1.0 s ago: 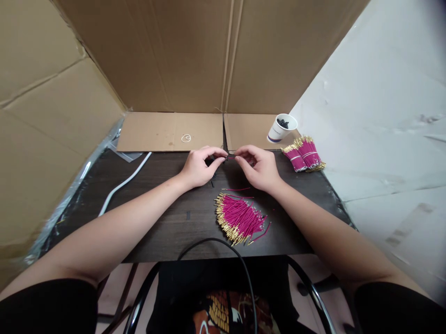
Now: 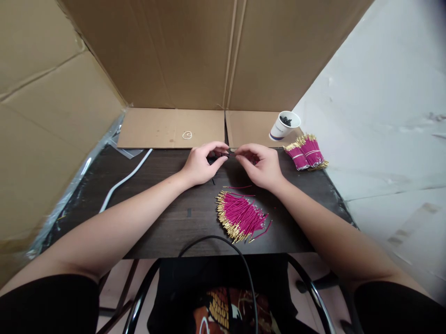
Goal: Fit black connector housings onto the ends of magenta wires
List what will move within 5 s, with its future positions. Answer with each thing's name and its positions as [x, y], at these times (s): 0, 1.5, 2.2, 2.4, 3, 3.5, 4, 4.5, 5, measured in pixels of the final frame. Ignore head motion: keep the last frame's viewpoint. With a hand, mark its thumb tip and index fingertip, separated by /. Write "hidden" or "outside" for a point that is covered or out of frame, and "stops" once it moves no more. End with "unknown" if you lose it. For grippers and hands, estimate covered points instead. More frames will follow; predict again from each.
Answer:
magenta wire with gold terminal: [236, 152] [237, 154] [260, 143] [273, 146] [271, 159] [267, 165] [266, 168] [265, 167] hidden
black connector housing: [229, 151] [230, 153] [251, 142] [265, 145] [266, 155] [264, 157] [262, 157] [262, 156] hidden
left hand: [226, 159]/[228, 150] [226, 156]/[227, 155] [224, 160]/[225, 153] [223, 161]/[224, 155] [222, 160]/[223, 158] [221, 160]/[223, 158] [221, 161]/[222, 158] [221, 161]/[222, 159] [226, 160]/[226, 154]
right hand: [237, 156]/[235, 155] [237, 157]/[234, 156] [259, 145]/[256, 140] [274, 145]/[270, 139] [275, 160]/[273, 153] [271, 165]/[275, 170] [269, 166]/[273, 172] [270, 163]/[274, 169] [259, 160]/[260, 162]

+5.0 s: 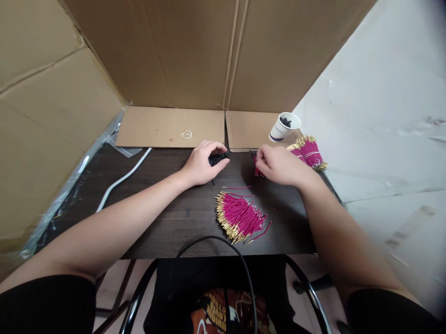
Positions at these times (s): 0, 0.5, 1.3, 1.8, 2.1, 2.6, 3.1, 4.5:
magenta wire with gold terminal: [237, 188] [237, 188] [237, 188] [237, 188] [237, 188] [237, 188] [237, 188] [229, 173]
left hand: [226, 160]/[225, 153] [232, 166]/[233, 165] [231, 169]/[231, 155] [224, 163]/[225, 158] [223, 162]/[224, 158] [223, 162]/[224, 159] [221, 161]/[222, 156] [222, 163]/[223, 161]
right hand: [258, 161]/[259, 163] [241, 173]/[241, 174] [244, 171]/[246, 172] [269, 161]/[277, 171] [268, 163]/[274, 170] [263, 160]/[271, 168] [254, 158]/[264, 162] [228, 172]/[223, 170]

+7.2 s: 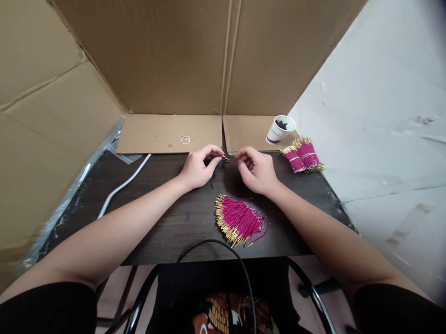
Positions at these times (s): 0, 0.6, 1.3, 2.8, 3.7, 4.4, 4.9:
left hand: [222, 158]/[223, 156] [222, 161]/[224, 159] [224, 163]/[225, 160] [218, 162]/[221, 159] [222, 166]/[223, 163] [221, 164]/[222, 164] [219, 162]/[219, 164]

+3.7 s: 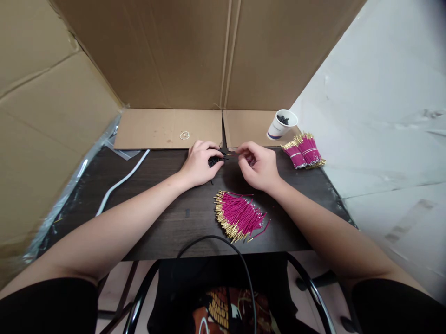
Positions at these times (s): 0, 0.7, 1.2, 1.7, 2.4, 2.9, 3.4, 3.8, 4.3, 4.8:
left hand: [222, 162]/[223, 159] [221, 160]/[222, 160] [219, 158]/[218, 160] [217, 150]/[217, 153] [220, 152]/[219, 155] [221, 154]/[220, 158] [222, 153]/[221, 156] [222, 153]/[221, 155] [224, 157]/[226, 153] [224, 156]/[225, 155]

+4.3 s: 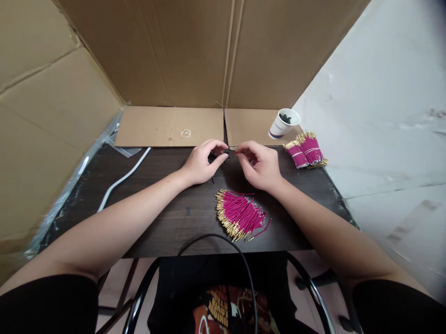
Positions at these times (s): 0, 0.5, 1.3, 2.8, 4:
magenta wire with gold terminal: [236, 151] [235, 152] [236, 151] [272, 148] [264, 164]
black connector housing: [228, 150] [229, 152] [230, 150] [263, 147] [260, 154]
right hand: [240, 155]/[236, 155] [239, 156]/[236, 156] [239, 155]/[236, 155] [277, 153]/[272, 152] [266, 160]/[271, 167]

